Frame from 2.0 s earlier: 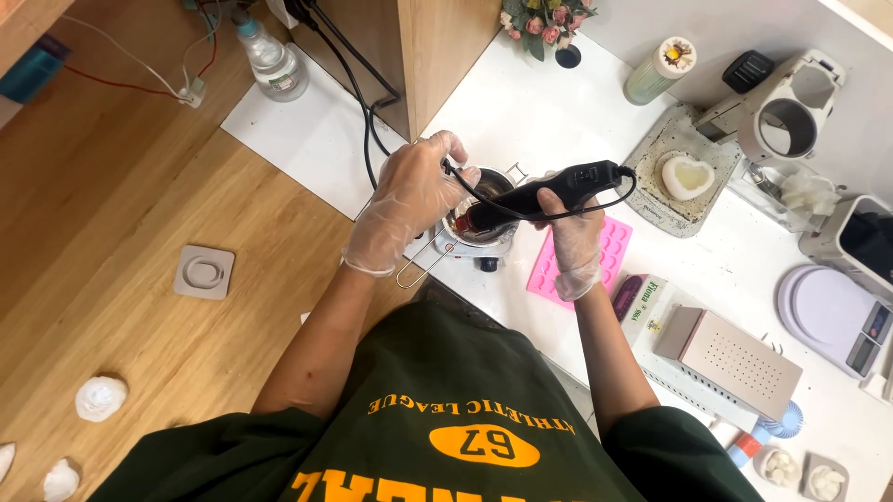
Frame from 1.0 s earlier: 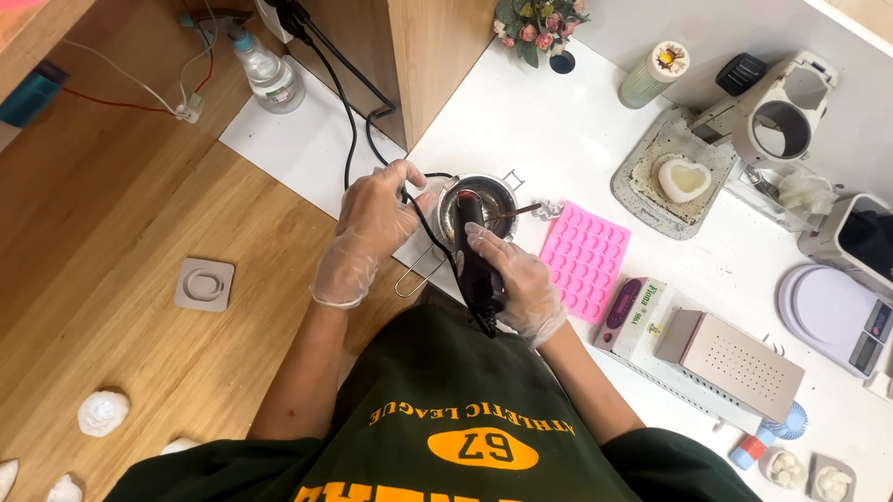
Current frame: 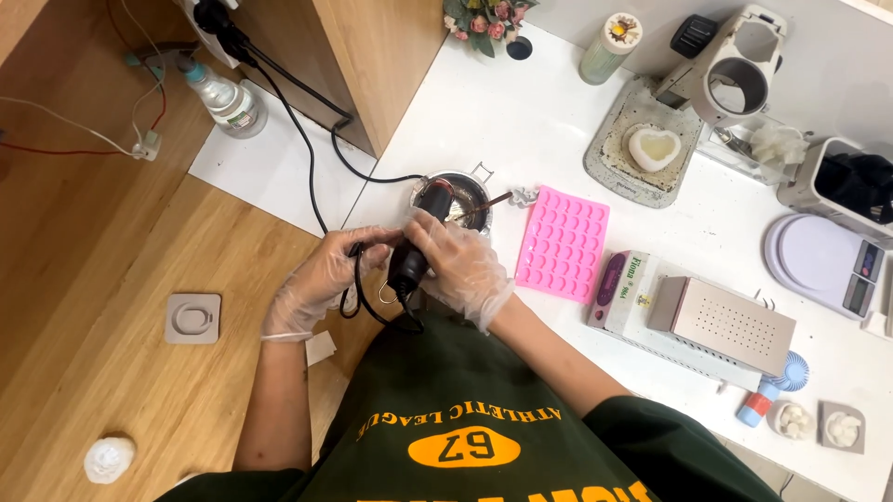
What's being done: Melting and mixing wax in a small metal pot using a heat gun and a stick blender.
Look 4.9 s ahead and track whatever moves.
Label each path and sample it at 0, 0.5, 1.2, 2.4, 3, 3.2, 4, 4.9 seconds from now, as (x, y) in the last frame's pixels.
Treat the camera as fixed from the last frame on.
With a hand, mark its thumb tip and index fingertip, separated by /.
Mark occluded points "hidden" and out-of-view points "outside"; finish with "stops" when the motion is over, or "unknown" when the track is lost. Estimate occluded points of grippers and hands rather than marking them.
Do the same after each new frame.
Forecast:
black heat gun with red nozzle: (420, 237) (412, 232) (412, 226) (462, 187) (543, 138) (545, 140) (547, 140) (572, 198)
left hand: (391, 253)/(402, 239) (381, 244)/(393, 233) (381, 232)/(393, 223) (394, 186)/(411, 181) (431, 135)/(440, 137) (435, 139)/(442, 141) (445, 142)/(449, 146) (483, 168)/(490, 168)
right hand: (423, 277)/(412, 224) (409, 272)/(401, 216) (404, 266)/(402, 210) (444, 213)/(455, 168) (524, 144)/(534, 139) (525, 147)/(535, 141) (528, 148)/(536, 138) (566, 192)/(585, 172)

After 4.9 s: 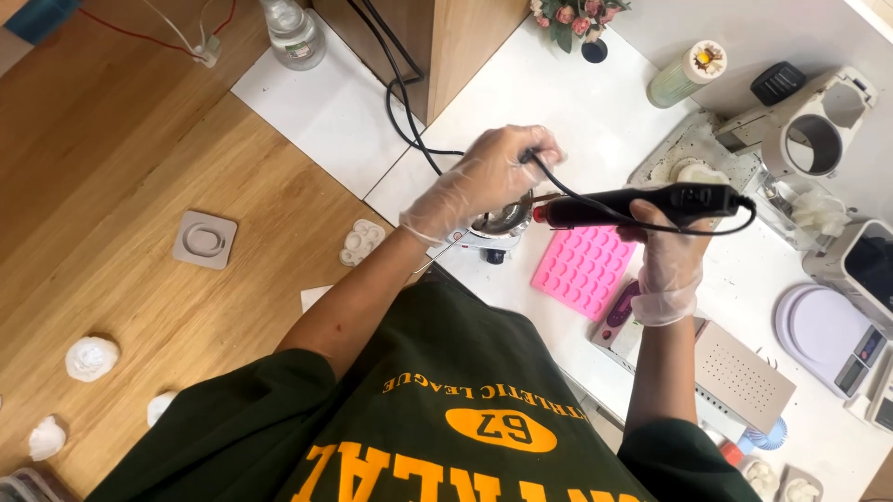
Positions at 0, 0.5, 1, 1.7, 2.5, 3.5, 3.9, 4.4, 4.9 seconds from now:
black heat gun with red nozzle: (635, 206) (636, 211) (635, 211) (635, 214) (634, 212) (624, 231) (627, 252) (608, 270) (607, 270)
left hand: (557, 155)/(561, 156) (561, 163)/(562, 163) (562, 165)/(563, 165) (562, 166)/(564, 166) (561, 165)/(563, 165) (557, 174)/(563, 171) (566, 193)/(566, 186) (569, 204)/(567, 199) (568, 202)/(566, 196)
right hand: (631, 200)/(655, 183) (638, 207)/(643, 199) (635, 208)/(655, 190) (637, 209)/(643, 201) (636, 208)/(641, 201) (628, 226)/(630, 221) (638, 251)/(648, 243) (629, 275)/(626, 270) (629, 274)/(630, 270)

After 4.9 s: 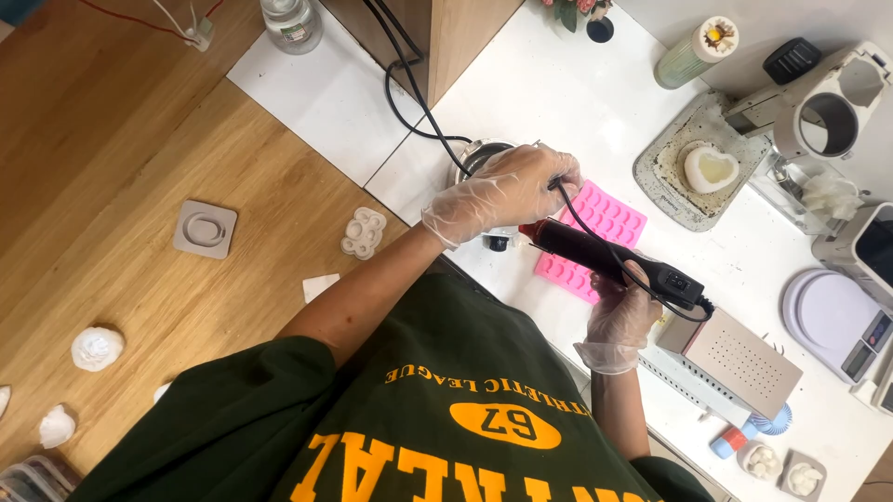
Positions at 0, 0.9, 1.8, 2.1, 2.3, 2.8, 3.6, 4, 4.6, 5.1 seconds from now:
black heat gun with red nozzle: (611, 259) (613, 256) (607, 129) (603, 144) (600, 145) (597, 139) (605, 114) (604, 104) (600, 102) (596, 133)
left hand: (574, 190)/(572, 184) (571, 188)/(573, 180) (482, 126)/(484, 127) (481, 129)/(485, 132) (484, 130)/(488, 133) (482, 130)/(485, 134) (481, 126)/(487, 128) (479, 116)/(482, 119) (473, 111)/(475, 114) (475, 111)/(477, 110)
right hand: (634, 264)/(634, 259) (633, 256)/(634, 251) (572, 139)/(581, 131) (575, 149)/(583, 136) (575, 151)/(582, 138) (570, 147)/(573, 130) (569, 131)/(581, 107) (571, 121)/(584, 96) (566, 122)/(582, 87) (581, 139)/(597, 119)

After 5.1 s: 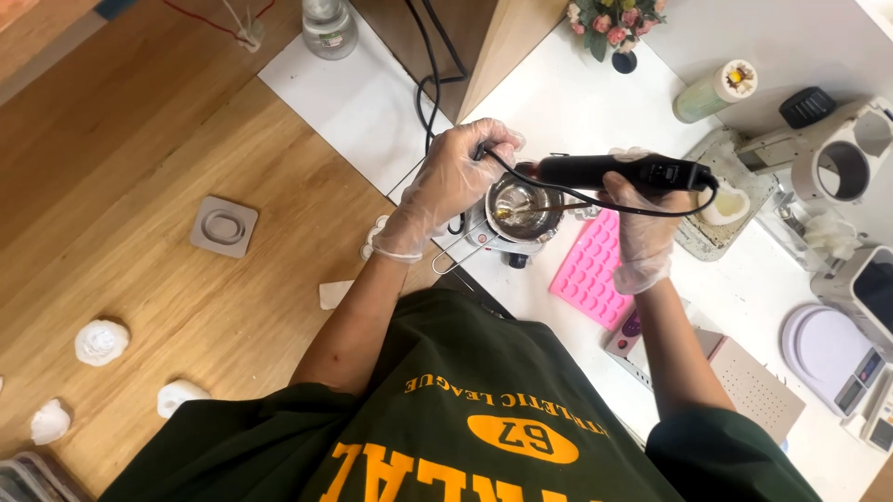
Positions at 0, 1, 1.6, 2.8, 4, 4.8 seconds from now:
black heat gun with red nozzle: (614, 172) (564, 146) (526, 136) (379, 140) stops
small steel pot with wire handle: (523, 206) (523, 206) (523, 206) (523, 206) (706, 187) (708, 170)
long gold spoon: (541, 209) (541, 209) (541, 209) (541, 209) (691, 197) (694, 180)
left hand: (514, 145)/(514, 144) (551, 211)/(549, 155) (542, 200)/(520, 153) (451, 228)/(432, 217) (652, 225)/(635, 237) (660, 211)/(645, 224)
right hand: (606, 177)/(622, 160) (592, 157)/(590, 153) (620, 104)/(586, 136) (635, 309)/(620, 304) (735, 230)/(740, 226) (666, 212)/(709, 200)

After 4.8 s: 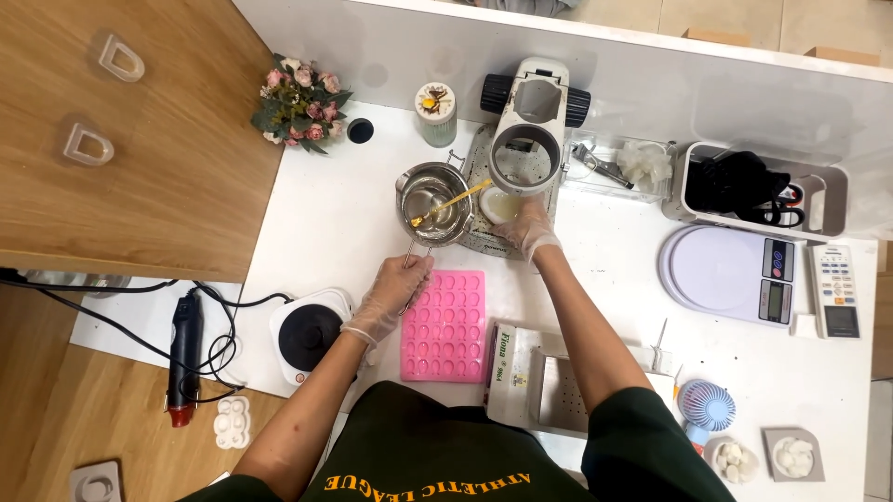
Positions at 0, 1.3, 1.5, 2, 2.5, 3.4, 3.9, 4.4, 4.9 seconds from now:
small steel pot with wire handle: (434, 204) (472, 184) (470, 180) (467, 181) (459, 182) (456, 184) stops
long gold spoon: (452, 201) (485, 197) (481, 196) (478, 192) (505, 182) (500, 190) (497, 190) (488, 191) (485, 192)
white heart-shaped mold: (501, 205) (516, 221) stops
left hand: (431, 259)/(429, 279) (463, 238)/(455, 252) (464, 236)/(456, 253) (460, 236)/(446, 247) (452, 236)/(436, 246) stops
right hand: (479, 222)/(519, 174) (522, 166)/(521, 167) (537, 166)/(552, 167) (530, 175)/(525, 185) (543, 181)/(535, 181) (537, 187)/(534, 185) (538, 184)/(533, 180) (523, 180)/(522, 182) (516, 181)/(514, 186)

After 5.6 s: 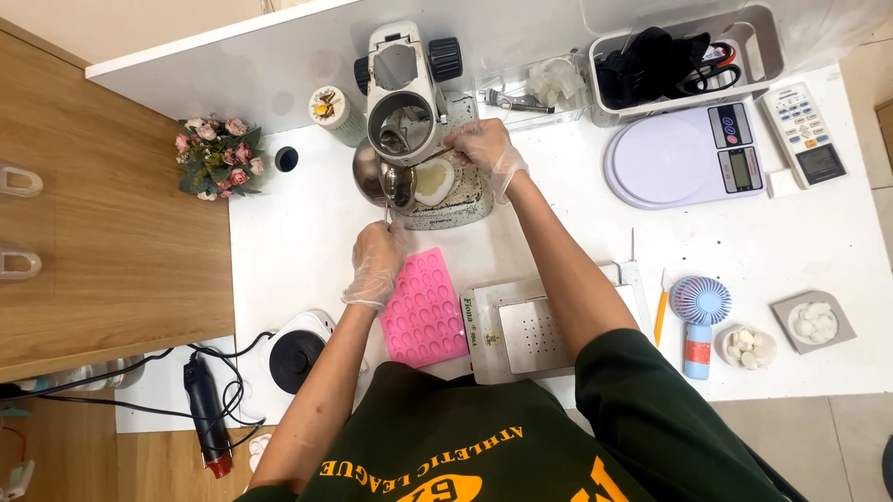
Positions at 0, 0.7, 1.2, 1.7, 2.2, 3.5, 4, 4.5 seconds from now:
small steel pot with wire handle: (384, 172) (383, 176) (361, 182) (376, 198) (352, 225) (373, 224) (388, 205) (400, 180)
long gold spoon: (427, 158) (435, 161) (411, 167) (412, 186) (385, 223) (402, 228) (417, 205) (428, 190)
white heart-shaped mold: (433, 181) (433, 181) (433, 181) (433, 181) (433, 181) (459, 194) stops
left hand: (398, 222)/(393, 241) (400, 222)/(395, 241) (375, 234)/(381, 253) (383, 250)/(383, 272) (367, 277)/(374, 303) (390, 279)/(397, 303) (407, 257)/(416, 280) (406, 232)/(411, 254)
right hand: (451, 142)/(446, 145) (461, 139)/(457, 144) (417, 159)/(415, 161) (433, 175)/(436, 168) (483, 173)/(480, 160) (480, 199)/(483, 184) (468, 219)/(480, 184) (460, 198)/(454, 191)

